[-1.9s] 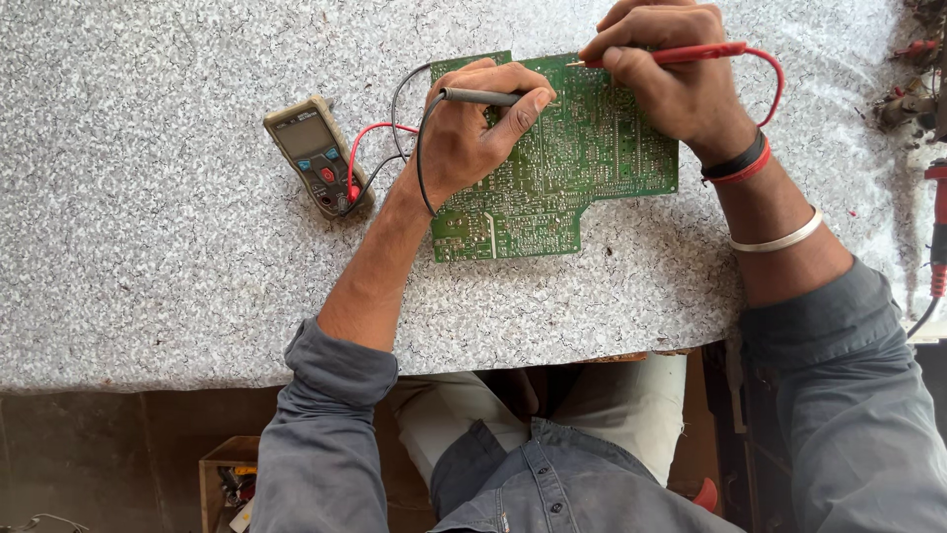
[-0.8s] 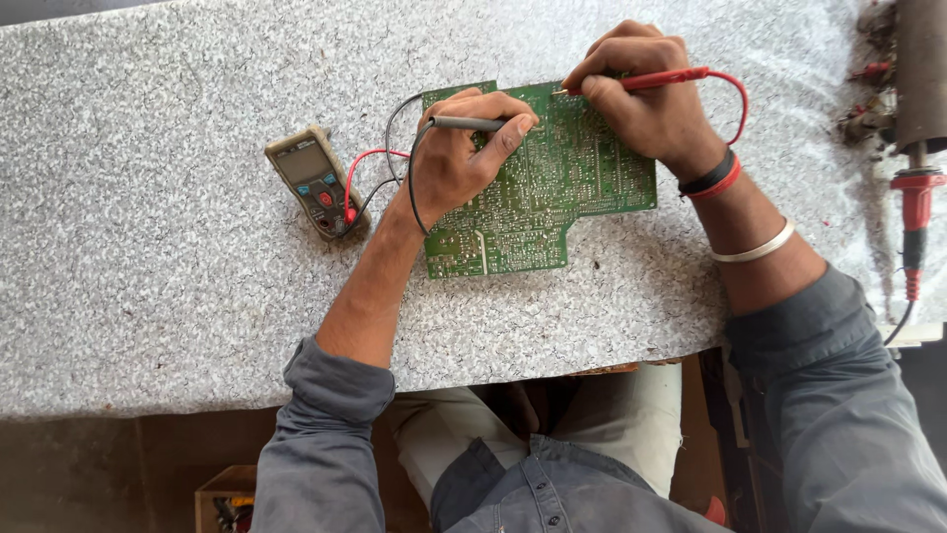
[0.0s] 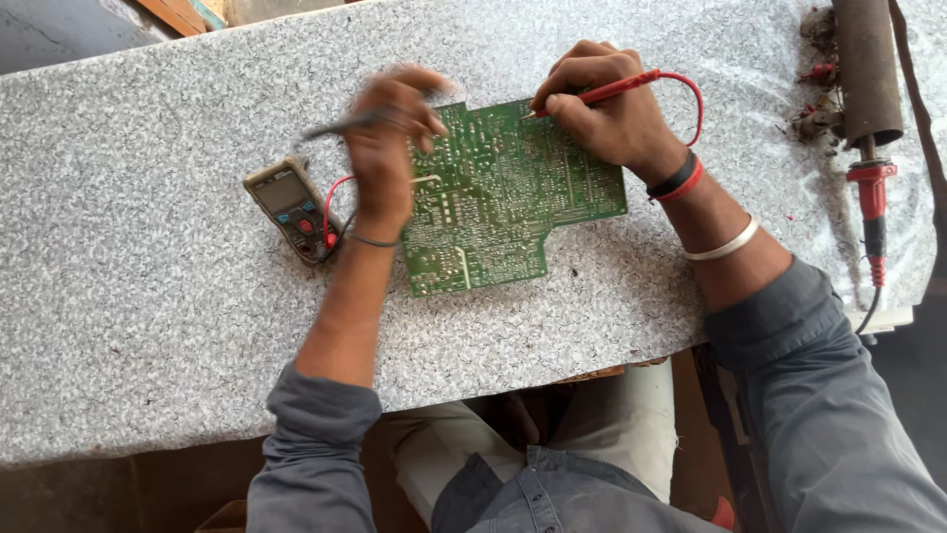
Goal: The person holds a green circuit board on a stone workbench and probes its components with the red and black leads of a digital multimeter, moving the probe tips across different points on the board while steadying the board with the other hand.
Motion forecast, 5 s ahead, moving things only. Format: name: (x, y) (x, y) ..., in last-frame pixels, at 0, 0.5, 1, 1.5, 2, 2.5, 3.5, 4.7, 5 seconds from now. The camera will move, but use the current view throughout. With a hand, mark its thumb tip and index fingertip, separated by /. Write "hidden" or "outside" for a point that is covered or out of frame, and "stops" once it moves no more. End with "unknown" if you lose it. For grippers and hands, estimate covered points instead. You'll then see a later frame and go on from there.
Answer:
green circuit board: (507, 194) (507, 194) (507, 194) (507, 194) (507, 194) (507, 194) (511, 190) (504, 173) (504, 172)
red multimeter probe: (598, 93) (595, 93) (579, 116) (579, 127) (579, 129) (599, 120) (578, 115) (566, 104) (566, 108)
black multimeter probe: (355, 121) (383, 133) (444, 137) (446, 143) (448, 150) (437, 147) (406, 143) (393, 155) (390, 155)
left hand: (398, 91)/(427, 92) (396, 98)/(446, 87) (499, 138)/(504, 106) (504, 146)/(510, 123) (509, 161)/(513, 129) (500, 145)/(499, 128) (465, 128)/(459, 117) (453, 135)/(445, 125) (448, 134)/(435, 125)
right hand: (557, 105)/(543, 106) (542, 89)/(532, 95) (523, 130)/(519, 118) (519, 146)/(526, 133) (519, 137)/(524, 131) (538, 116)/(525, 117) (523, 123)/(531, 97) (516, 94)/(533, 82) (516, 96)/(533, 83)

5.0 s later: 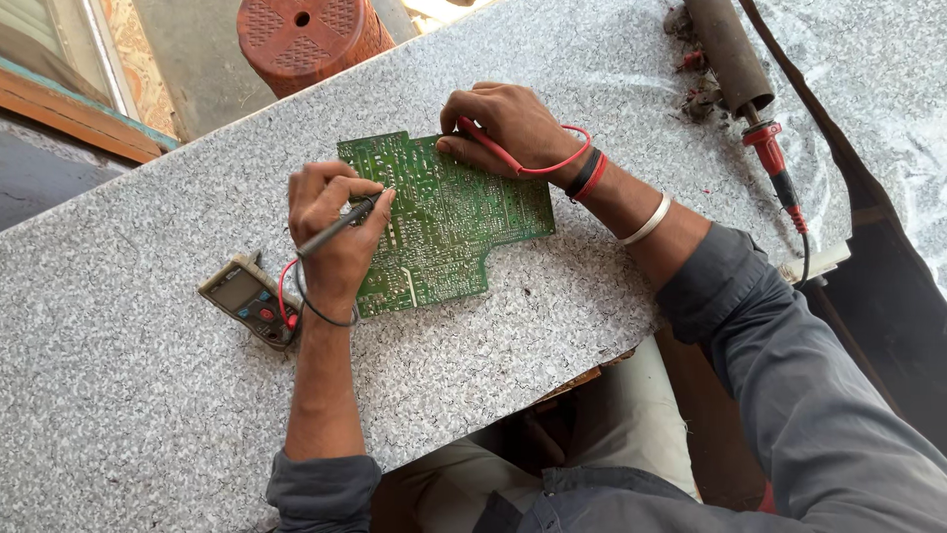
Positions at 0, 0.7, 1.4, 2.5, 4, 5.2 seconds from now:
green circuit board: (442, 216) (464, 206) (460, 213) (481, 211) stops
red multimeter probe: (488, 144) (516, 133) (516, 140) (504, 158) (521, 145) (518, 144)
black multimeter probe: (339, 227) (338, 181) (335, 182) (354, 177) (350, 180) (345, 183)
left hand: (389, 193)/(374, 189) (410, 175)/(391, 174) (407, 166)/(392, 175) (412, 157)/(408, 167) (415, 167)/(404, 172) (412, 167)/(403, 172)
right hand: (440, 145)/(453, 129) (467, 139)/(477, 124) (465, 144)/(477, 132) (462, 169)/(461, 162) (488, 152)/(481, 163) (480, 149)/(473, 161)

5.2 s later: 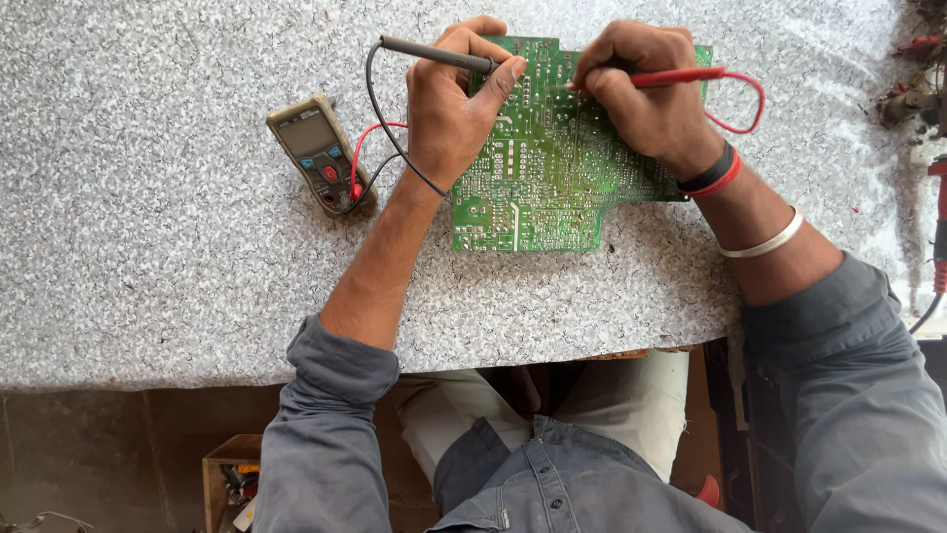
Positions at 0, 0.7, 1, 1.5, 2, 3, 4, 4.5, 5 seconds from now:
green circuit board: (573, 145) (569, 149) (572, 154) (566, 152) (568, 153) (554, 161) (545, 156) (556, 156) (562, 155)
red multimeter probe: (651, 78) (649, 81) (678, 58) (679, 54) (633, 79) (608, 79) (577, 83) (577, 89) (538, 84)
black multimeter probe: (441, 55) (437, 57) (436, 61) (438, 60) (441, 61) (442, 95) (401, 94) (408, 102) (407, 101)
left hand: (521, 63)/(507, 66) (514, 64)/(503, 70) (517, 65)/(501, 71) (515, 67)/(500, 74) (518, 67)/(500, 73) (507, 89)/(492, 82) (488, 103)/(478, 90) (481, 95)/(467, 84) (398, 91)/(444, 62)
right hand: (606, 70)/(590, 81) (595, 76)/(584, 87) (616, 28)/(597, 31) (723, 4)/(606, 58) (640, 39)/(569, 81) (586, 42)/(539, 76) (513, 89)/(501, 63) (505, 94)/(497, 65) (491, 105)/(480, 62)

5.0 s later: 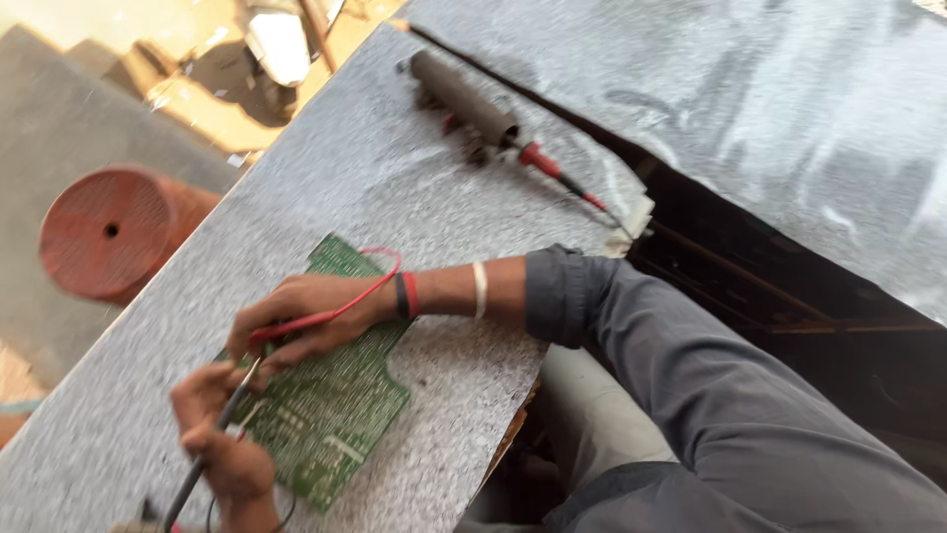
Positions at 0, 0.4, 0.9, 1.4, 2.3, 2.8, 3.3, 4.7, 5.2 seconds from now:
red multimeter probe: (293, 326) (326, 309) (341, 297) (345, 289) (348, 273) stops
black multimeter probe: (216, 429) (236, 431) (261, 415) (273, 403) (285, 384) stops
left hand: (191, 442)/(228, 368) (235, 399)/(283, 374) (274, 349)/(295, 360) (295, 341)/(299, 349) (309, 333)/(296, 330) stops
right hand: (272, 372)/(239, 357) (287, 361)/(282, 354) (303, 346)/(300, 335) (306, 334)/(305, 325) (316, 314)/(310, 305) (311, 314)/(306, 305) stops

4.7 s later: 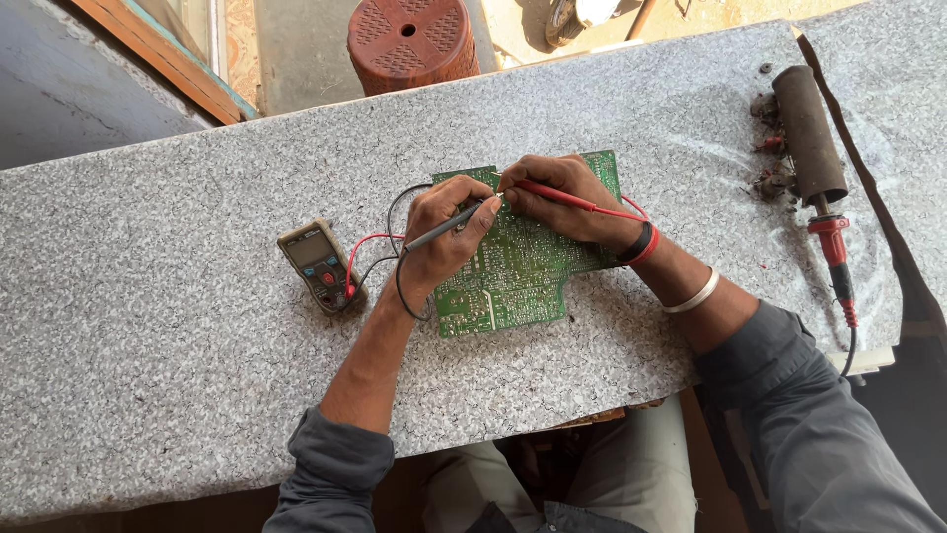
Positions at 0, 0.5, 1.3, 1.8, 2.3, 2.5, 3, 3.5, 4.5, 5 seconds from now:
red multimeter probe: (555, 194) (557, 193) (559, 190) (557, 187) (556, 190) (553, 191) (582, 175) (598, 160) (589, 165) (588, 167)
black multimeter probe: (447, 225) (450, 225) (456, 222) (455, 223) (457, 224) (456, 224) (462, 225) (470, 234) stops
left hand: (500, 202)/(489, 201) (502, 202)/(493, 199) (504, 204)/(495, 192) (503, 202)/(492, 188) (502, 203)/(493, 188) (502, 204)/(493, 189) (500, 209)/(493, 200) (509, 216)/(498, 213) stops
right hand: (506, 198)/(503, 189) (509, 197)/(506, 189) (509, 193)/(508, 184) (507, 188)/(504, 180) (506, 189)/(505, 181) (507, 190)/(504, 181) (533, 167)/(520, 168) (555, 166)/(553, 164) (550, 173)/(542, 173) (552, 175)/(542, 174)

